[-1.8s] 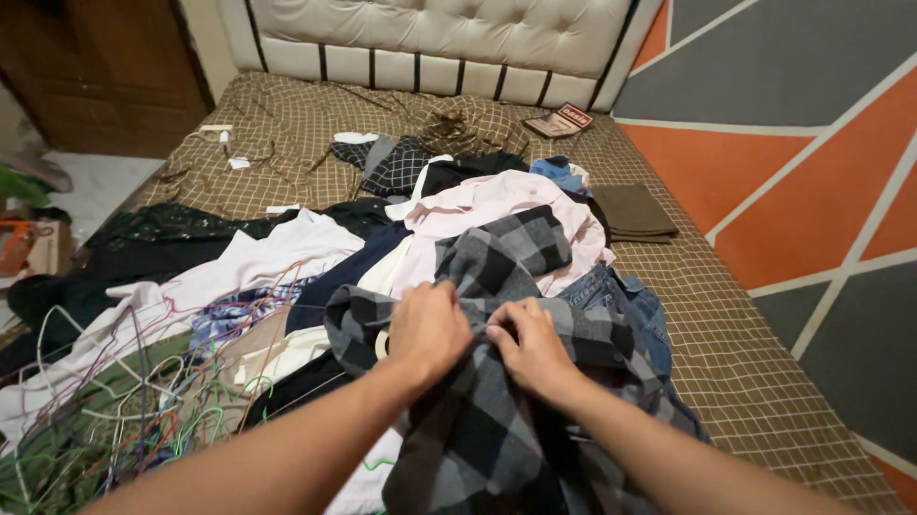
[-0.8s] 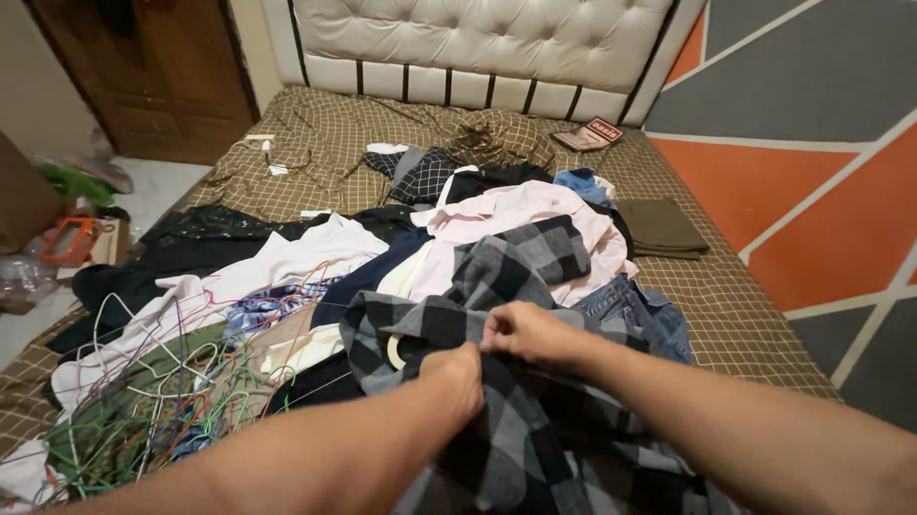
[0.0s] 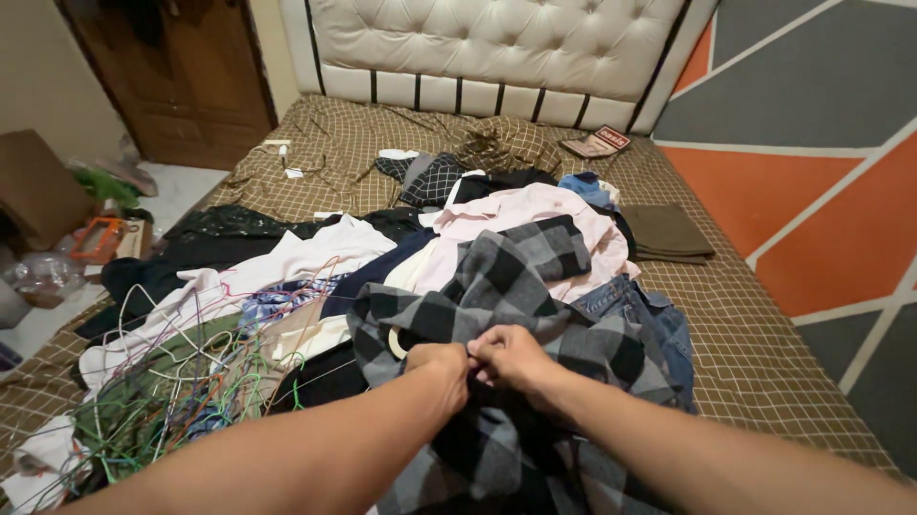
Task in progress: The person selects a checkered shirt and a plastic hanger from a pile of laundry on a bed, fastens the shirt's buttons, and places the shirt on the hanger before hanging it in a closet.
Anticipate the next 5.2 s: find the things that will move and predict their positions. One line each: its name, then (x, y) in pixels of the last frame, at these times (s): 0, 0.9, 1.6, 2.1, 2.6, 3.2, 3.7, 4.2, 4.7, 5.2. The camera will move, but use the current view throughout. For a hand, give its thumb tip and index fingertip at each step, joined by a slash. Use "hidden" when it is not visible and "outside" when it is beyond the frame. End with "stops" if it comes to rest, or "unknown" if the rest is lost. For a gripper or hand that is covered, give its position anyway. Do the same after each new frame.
grey and black checkered shirt: (513, 389) (529, 392) (562, 392) (593, 379) (571, 396) (525, 387) (527, 355) (512, 311) (499, 298) (511, 307)
left hand: (462, 338)/(462, 353) (477, 332)/(478, 331) (497, 331)/(493, 335) (509, 341)/(507, 339) (500, 358)/(504, 370) (479, 339)/(485, 349) (499, 309)/(500, 305) (481, 287)/(482, 276) (475, 273)/(475, 263) (472, 277)/(474, 271)
right hand: (472, 342)/(475, 350) (487, 321)/(492, 327) (514, 329)/(518, 334) (523, 328)/(528, 338) (496, 344)/(526, 367) (481, 325)/(487, 338) (505, 309)/(491, 324) (494, 280)/(482, 292) (490, 278)/(473, 281) (483, 278)/(480, 290)

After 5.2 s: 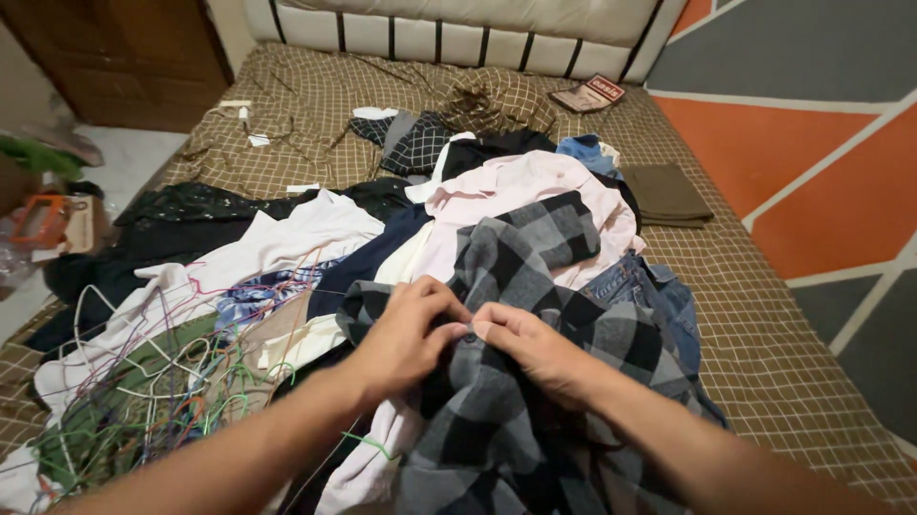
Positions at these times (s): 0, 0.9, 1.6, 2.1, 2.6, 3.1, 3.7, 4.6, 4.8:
grey and black checkered shirt: (513, 369) (509, 381) (519, 381) (527, 371) (531, 384) (521, 378) (514, 395) (506, 407) (511, 410)
left hand: (464, 329)/(467, 320) (463, 345)/(453, 363) (460, 360)/(467, 362) (456, 346)/(445, 358) (463, 350)/(452, 352) (420, 361)/(413, 366) (497, 444)/(490, 477) (441, 378)/(435, 387) (438, 375)/(436, 379)
right hand: (478, 326)/(475, 340) (475, 351)/(488, 364) (466, 388)/(479, 362) (461, 371)/(479, 389) (467, 394)/(482, 378) (500, 401)/(499, 389) (480, 431)/(489, 407) (467, 372)/(472, 370) (463, 382)/(471, 376)

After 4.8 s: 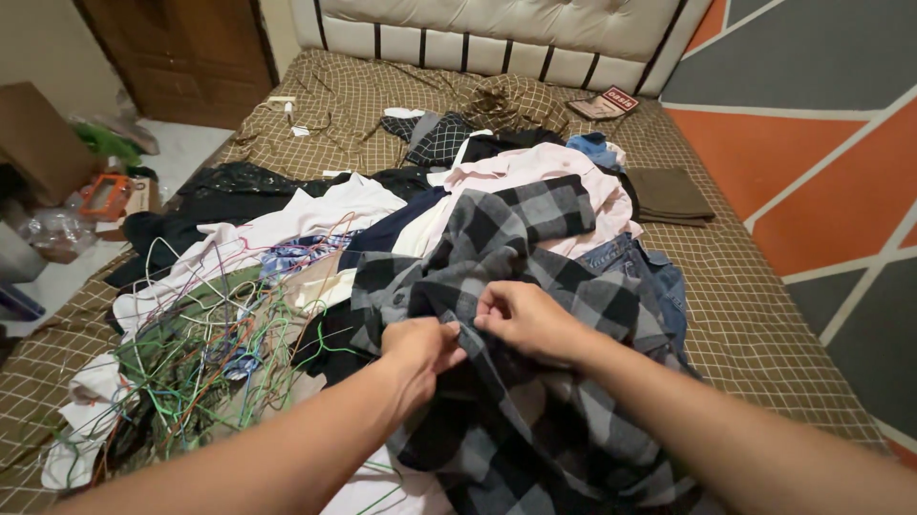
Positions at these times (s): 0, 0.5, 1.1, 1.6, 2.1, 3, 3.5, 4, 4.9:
grey and black checkered shirt: (519, 355) (523, 347) (517, 351) (510, 354) (503, 357) (498, 349) (504, 345) (516, 334) (509, 345)
left hand: (453, 324)/(452, 327) (467, 314)/(462, 315) (466, 331)/(459, 332) (454, 356)/(446, 353) (448, 352)/(437, 344) (464, 323)/(453, 316) (493, 315)/(476, 325) (469, 329)/(476, 339) (489, 436)/(499, 392)
right hand: (476, 324)/(484, 321) (484, 321)/(490, 322) (474, 325)/(478, 336) (449, 340)/(461, 356) (450, 334)/(465, 353) (466, 304)/(450, 325) (491, 294)/(490, 312) (488, 333)/(493, 348) (506, 405)/(500, 403)

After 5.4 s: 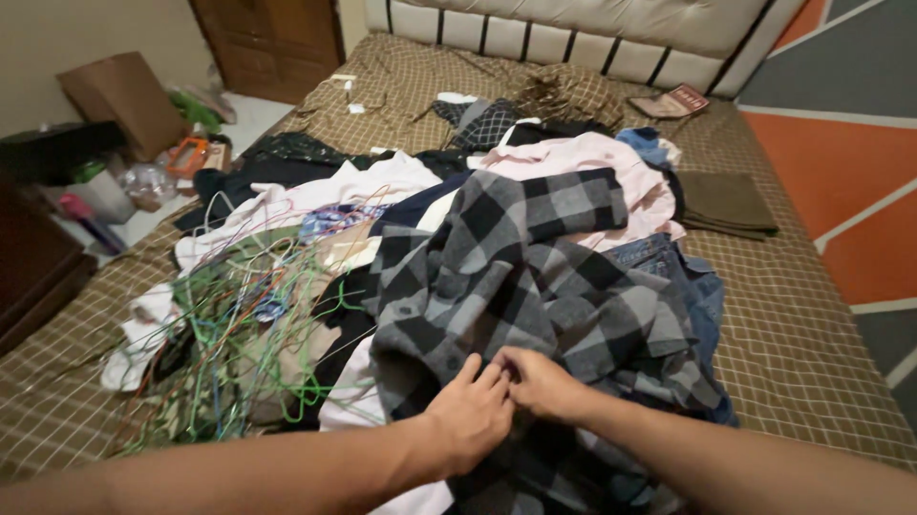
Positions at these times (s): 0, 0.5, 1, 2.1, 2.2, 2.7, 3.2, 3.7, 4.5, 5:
grey and black checkered shirt: (527, 336) (521, 330) (499, 345) (479, 324) (480, 323) (479, 304) (504, 317) (511, 317) (497, 309) (495, 307)
left hand: (483, 434)/(494, 403) (497, 337)/(498, 330) (493, 354)/(487, 360) (488, 323)/(486, 308) (489, 320)/(484, 308) (481, 322)/(455, 316) (479, 336)/(476, 354) (497, 329)/(497, 335) (489, 337)/(497, 320) (497, 322)/(502, 323)
right hand: (501, 386)/(495, 375) (516, 321)/(516, 328) (512, 322)/(517, 335) (498, 323)/(500, 330) (500, 324)/(500, 329) (501, 333)/(494, 338) (486, 342)/(489, 350) (486, 346)/(502, 336) (512, 321)/(503, 336) (518, 303)/(517, 319)

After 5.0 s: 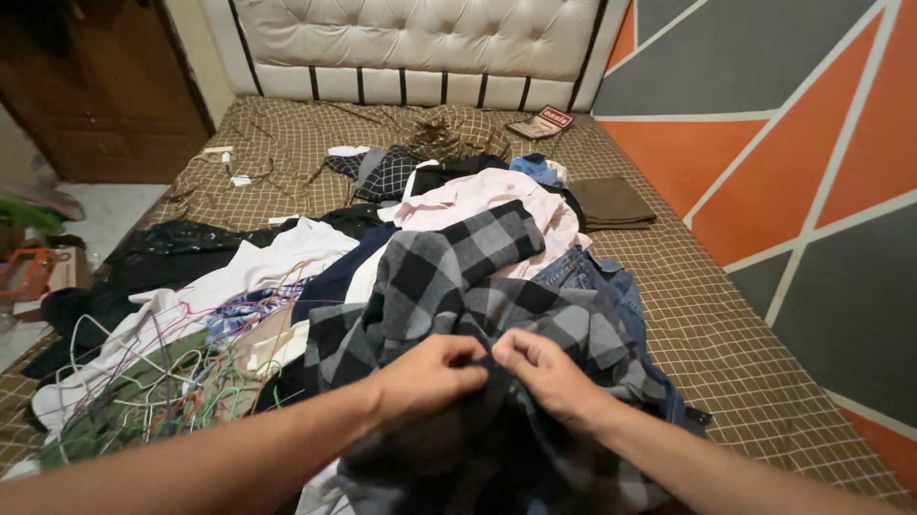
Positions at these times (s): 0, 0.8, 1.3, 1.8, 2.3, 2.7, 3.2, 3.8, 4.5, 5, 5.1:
grey and black checkered shirt: (476, 360) (475, 368) (483, 366) (502, 364) (503, 376) (516, 387) (507, 371) (471, 364) (464, 348) (461, 333) (461, 336)
left hand: (482, 376)/(487, 374) (461, 414)/(473, 416) (503, 471)/(500, 420) (511, 501)/(517, 486) (514, 447)/(520, 436) (524, 374)/(517, 365) (532, 348)/(523, 336) (505, 350)/(507, 336) (514, 336)/(502, 338) (512, 331)/(510, 340) (509, 331)/(506, 338)
right hand: (497, 351)/(499, 366) (533, 404)/(532, 406) (518, 395)/(517, 380) (514, 421)/(514, 404) (517, 415)/(514, 412) (528, 360)/(526, 361) (535, 343)/(525, 344) (519, 345)/(510, 345) (527, 345)/(518, 340) (524, 326)/(525, 314) (521, 325)/(520, 315)

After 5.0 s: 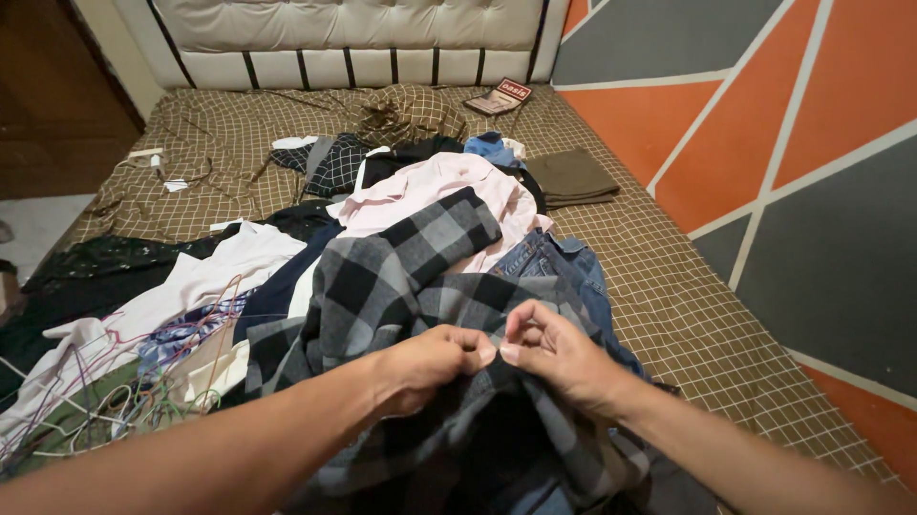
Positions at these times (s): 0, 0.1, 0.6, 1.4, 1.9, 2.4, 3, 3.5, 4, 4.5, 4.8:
grey and black checkered shirt: (437, 365) (437, 367) (446, 369) (441, 370) (437, 365) (456, 375) (455, 386) (454, 375) (453, 376) (458, 384) (463, 361)
left hand: (493, 357)/(492, 368) (490, 356)/(488, 365) (498, 352)/(499, 370) (463, 434)/(452, 440) (478, 475)/(487, 436) outside/(529, 512) (460, 413)/(454, 407) (447, 462)/(415, 476) (451, 498)/(417, 475) (413, 435)/(421, 437) (429, 433)/(433, 437)
right hand: (506, 353)/(507, 338) (503, 351)/(502, 340) (505, 354)/(501, 366) (521, 445)/(531, 441) (510, 434)/(508, 397) (505, 421)/(497, 398) (548, 377)/(553, 356) (504, 427)/(502, 409) (491, 447)/(486, 431) (440, 422)/(446, 428) (468, 397)/(469, 407)

